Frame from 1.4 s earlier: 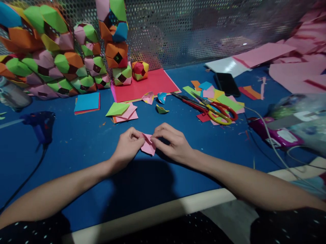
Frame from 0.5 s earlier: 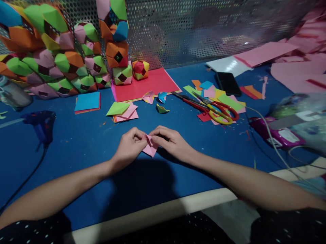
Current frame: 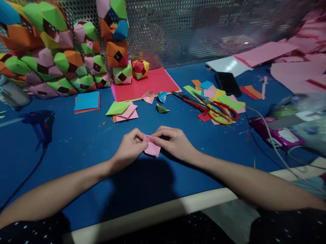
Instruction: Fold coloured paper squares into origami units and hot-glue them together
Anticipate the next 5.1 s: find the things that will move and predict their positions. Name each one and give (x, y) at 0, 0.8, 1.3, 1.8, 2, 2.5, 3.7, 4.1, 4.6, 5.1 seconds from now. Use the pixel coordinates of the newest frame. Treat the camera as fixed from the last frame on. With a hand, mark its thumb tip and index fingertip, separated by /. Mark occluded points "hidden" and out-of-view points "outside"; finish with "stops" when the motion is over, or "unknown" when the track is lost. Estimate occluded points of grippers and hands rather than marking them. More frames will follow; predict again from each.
pink folded origami paper: (152, 146) (151, 145) (153, 147) (152, 143) (149, 136) (150, 140) (151, 139) (150, 143) stops
left hand: (149, 141)/(144, 142) (147, 142)/(143, 141) (151, 139)/(150, 141) (152, 138)/(152, 138) (148, 133)/(147, 135) (151, 137)/(144, 138) (151, 136)/(145, 138) (152, 137)/(147, 139) (153, 139)/(149, 140) (152, 140)/(148, 142)
right hand: (151, 139)/(150, 142) (151, 139)/(151, 144) (153, 140)/(151, 143) (154, 137)/(152, 139) (155, 135)/(153, 133) (155, 137)/(156, 135) (162, 123)/(155, 130) (150, 138)/(150, 140) (151, 138)/(152, 141) (152, 139)/(153, 142)

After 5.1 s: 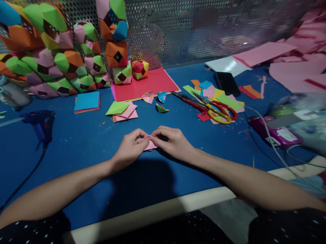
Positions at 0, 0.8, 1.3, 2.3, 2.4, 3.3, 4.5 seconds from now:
left hand: (152, 139)/(148, 142) (151, 137)/(149, 136) (151, 136)/(151, 135) (147, 141)/(149, 139) (148, 140)/(149, 141) (149, 142)/(149, 143) (150, 136)/(151, 138)

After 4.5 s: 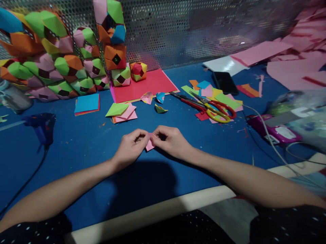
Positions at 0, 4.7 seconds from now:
pink folded origami paper: (150, 142) (160, 117)
left hand: (149, 136)/(150, 138) (23, 49)/(37, 38)
right hand: (151, 137)/(156, 142) (132, 121)/(133, 116)

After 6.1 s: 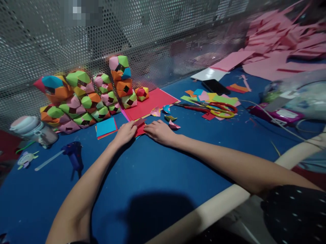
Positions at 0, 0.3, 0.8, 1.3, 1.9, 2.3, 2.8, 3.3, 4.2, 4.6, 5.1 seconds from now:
red paper square: (141, 129) (141, 130) (140, 136) (155, 147) (166, 143) (165, 141) (164, 145) (164, 147) (161, 140) (162, 141) (164, 148)
left hand: (136, 126)/(139, 125) (137, 126)/(141, 125) (138, 127)/(142, 126) (142, 131)/(150, 123) (148, 135)/(147, 146) (160, 141)/(155, 135) (156, 145)/(158, 137) (153, 149)/(160, 141) (152, 134)/(153, 131) (155, 143)/(156, 134) (150, 146)/(158, 139)
right hand: (146, 133)/(144, 133) (146, 130)/(148, 134) (147, 140)/(147, 139) (163, 141)/(159, 143) (166, 134)/(169, 139) (167, 131)/(167, 137) (169, 141)/(160, 134) (169, 143)/(162, 138) (172, 142)/(167, 144) (168, 139)/(162, 129) (169, 142)/(165, 145)

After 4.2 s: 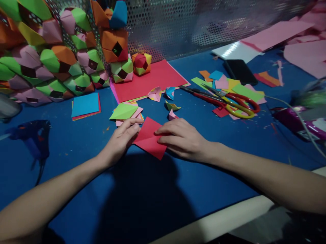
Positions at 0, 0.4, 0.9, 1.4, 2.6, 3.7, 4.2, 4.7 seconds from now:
red paper square: (152, 138) (153, 139) (154, 146) (155, 146) (154, 147) (153, 130) (156, 137) (153, 144)
left hand: (141, 128)/(144, 123) (143, 139)/(147, 127) (136, 141)/(148, 134) (138, 141)/(148, 140) (158, 174)/(162, 163) (143, 134)/(142, 139) (147, 133)/(145, 135) (139, 136)/(141, 137)
right hand: (166, 144)/(159, 145) (161, 137)/(156, 122) (162, 141)/(156, 142) (165, 141)/(164, 143) (170, 147)/(162, 142) (166, 129)/(175, 139) (161, 137)/(169, 142) (163, 138)/(162, 140)

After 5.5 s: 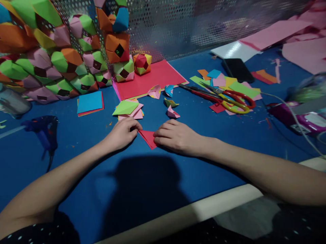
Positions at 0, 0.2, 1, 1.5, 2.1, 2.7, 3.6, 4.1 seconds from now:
red paper square: (149, 138) (150, 138) (150, 138) (150, 139) (150, 139) (150, 138) (156, 139) (155, 139)
left hand: (136, 130)/(141, 131) (136, 130)/(141, 131) (135, 130)/(141, 131) (145, 133)/(142, 132) (145, 134)/(142, 133) (137, 127)/(139, 128) (153, 146)/(151, 146) (149, 145)/(155, 139)
right hand: (158, 142)/(156, 142) (159, 143)/(156, 143) (159, 145)/(156, 144) (161, 148)/(158, 145) (161, 148)/(158, 146) (162, 149)/(157, 147) (181, 142)/(189, 146) (166, 144)/(158, 139)

